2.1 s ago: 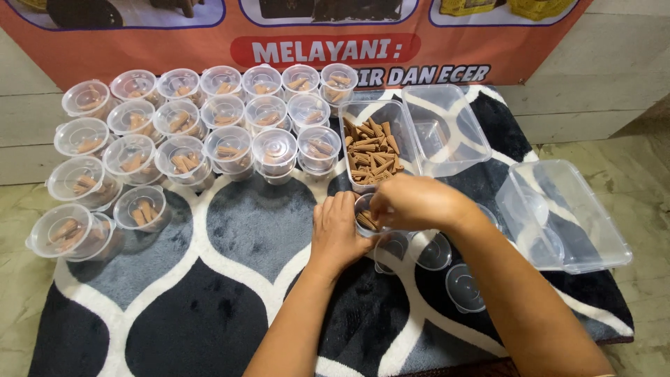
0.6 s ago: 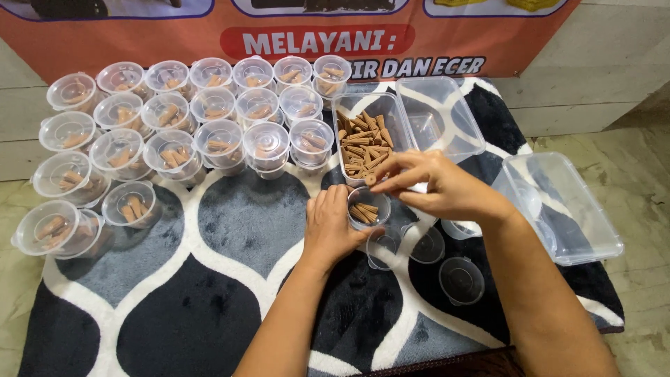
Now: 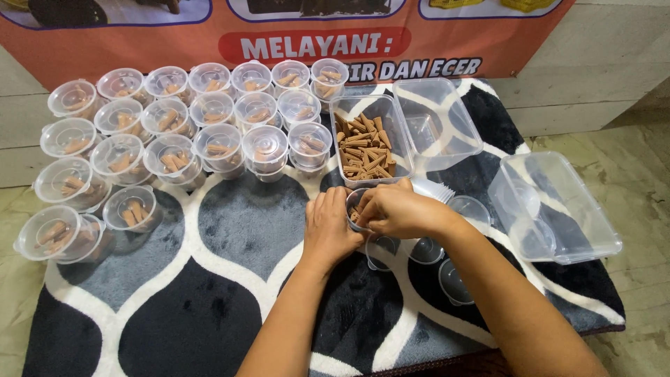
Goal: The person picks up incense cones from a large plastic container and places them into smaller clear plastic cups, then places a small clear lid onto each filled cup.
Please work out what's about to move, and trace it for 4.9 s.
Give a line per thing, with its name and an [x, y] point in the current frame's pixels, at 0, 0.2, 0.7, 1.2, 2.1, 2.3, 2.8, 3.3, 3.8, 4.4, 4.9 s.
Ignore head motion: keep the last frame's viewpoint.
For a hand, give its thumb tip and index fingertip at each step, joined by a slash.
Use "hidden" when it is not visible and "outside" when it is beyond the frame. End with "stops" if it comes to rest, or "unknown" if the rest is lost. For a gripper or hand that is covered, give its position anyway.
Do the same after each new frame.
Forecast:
small clear round lid: [384, 250] [384, 250] [384, 250] [384, 250] [384, 250] [384, 250] [384, 250] [384, 250] [384, 250] [384, 250] [404, 247]
left hand: [367, 232]/[348, 206] [367, 231]/[348, 205] [379, 234]/[351, 202] [383, 235]/[352, 201] [384, 234]/[351, 201] [383, 235]/[351, 201] [380, 234]/[350, 204] [361, 224]/[348, 204] [366, 234]/[349, 202] [382, 230]/[349, 203] [382, 235]/[351, 209]
right hand: [369, 226]/[364, 236] [367, 227]/[361, 235] [373, 158]/[372, 163] [362, 149]/[362, 157] [366, 152]/[363, 153] [370, 149]/[365, 152] [374, 199]/[373, 206] [356, 211]/[366, 213] [365, 213]/[372, 210] [363, 278]/[392, 267] [388, 260]/[401, 259]

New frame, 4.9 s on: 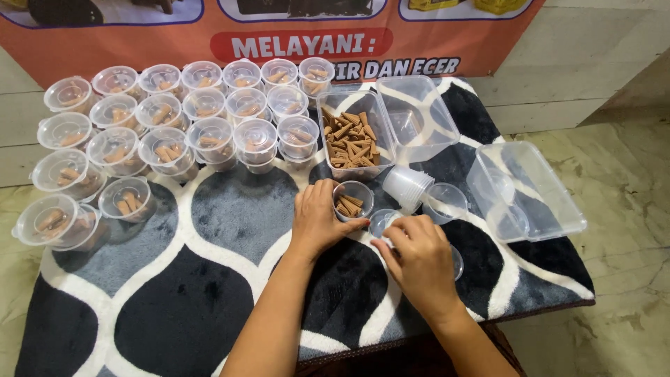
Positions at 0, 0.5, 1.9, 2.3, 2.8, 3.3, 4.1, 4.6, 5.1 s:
small clear plastic cup: [353, 202] [354, 207] [360, 222] [360, 224] [361, 223] [363, 220] [360, 227] stops
small clear round lid: [386, 226] [392, 220] [361, 220] [362, 222] [363, 221] [366, 217] [363, 222] stops
left hand: [368, 221]/[338, 198] [370, 227]/[338, 196] [362, 255]/[356, 203] [362, 249]/[353, 209] [365, 251]/[350, 210] [363, 236]/[349, 200] [372, 251]/[354, 211] stops
right hand: [372, 240]/[385, 239] [384, 234]/[388, 232] [351, 242]/[361, 212] [356, 250]/[347, 207] [352, 251]/[352, 197] [345, 238]/[373, 194] [382, 250]/[347, 212] [382, 234]/[347, 218] [354, 250]/[358, 208]

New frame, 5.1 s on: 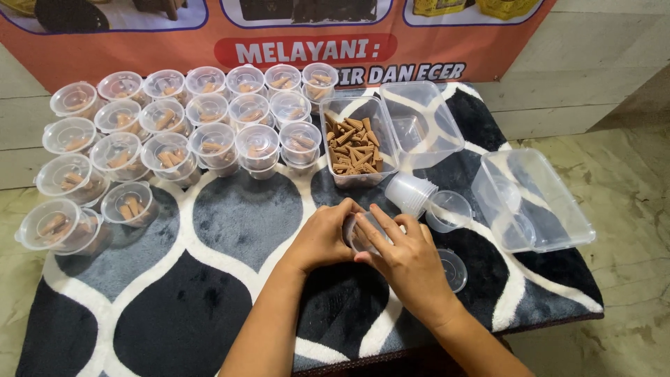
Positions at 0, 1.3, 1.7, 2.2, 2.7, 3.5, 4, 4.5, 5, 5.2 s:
small clear plastic cup: [362, 235] [364, 223] [362, 222] [365, 230] [357, 219] [358, 216] [365, 218] [362, 222] stops
small clear round lid: [364, 231] [366, 220] [363, 220] [368, 227] [364, 223] [359, 213] stops
left hand: [371, 258]/[358, 221] [370, 233]/[353, 200] [370, 233]/[356, 200] [369, 245]/[364, 208] [368, 232]/[349, 196] [364, 237]/[344, 200] [350, 220]/[359, 193] [342, 197]/[366, 194] [354, 203]/[356, 197] [358, 206]/[353, 197]
right hand: [355, 258]/[359, 216] [357, 242]/[387, 200] [365, 245]/[379, 196] [393, 236]/[358, 213] [363, 250]/[382, 203] [351, 240]/[382, 203] [359, 242]/[385, 200] [356, 243]/[381, 202] [360, 244]/[383, 211] [368, 235]/[383, 214]

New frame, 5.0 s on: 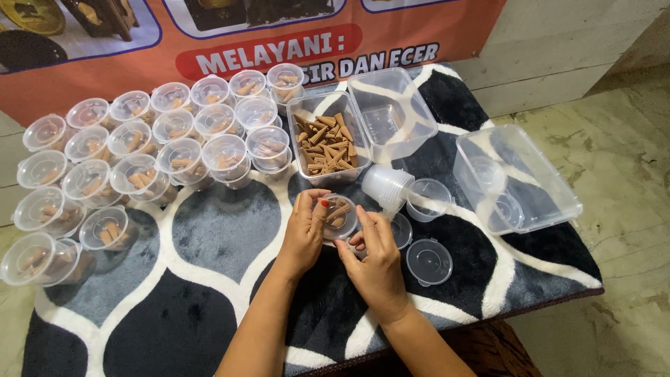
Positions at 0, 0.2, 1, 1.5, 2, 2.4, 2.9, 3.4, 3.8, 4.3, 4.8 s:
small clear plastic cup: [336, 219] [334, 218] [337, 221] [332, 226] [329, 232] [324, 238] [342, 230] [360, 218] [363, 216] [357, 220] [350, 214]
small clear round lid: [336, 215] [334, 214] [337, 217] [332, 221] [329, 228] [323, 229] [344, 216] [362, 203] [365, 201] [357, 206] [350, 203]
left hand: [326, 202]/[331, 195] [331, 204]/[329, 195] [342, 208]/[331, 200] [327, 200]/[329, 215] [331, 200]/[328, 220] [328, 207]/[332, 213] [317, 199]/[333, 207] [357, 238]/[344, 188] [359, 234]/[345, 192] [353, 234]/[345, 198] [343, 240]/[338, 200]
right hand: [338, 241]/[356, 206] [344, 232]/[357, 209] [360, 225]/[360, 212] [347, 226]/[352, 205] [343, 234]/[352, 202] [333, 252]/[319, 232] [346, 247]/[350, 216] [360, 240]/[373, 201] [361, 239]/[380, 198] [354, 238]/[370, 202] [350, 232]/[357, 210]

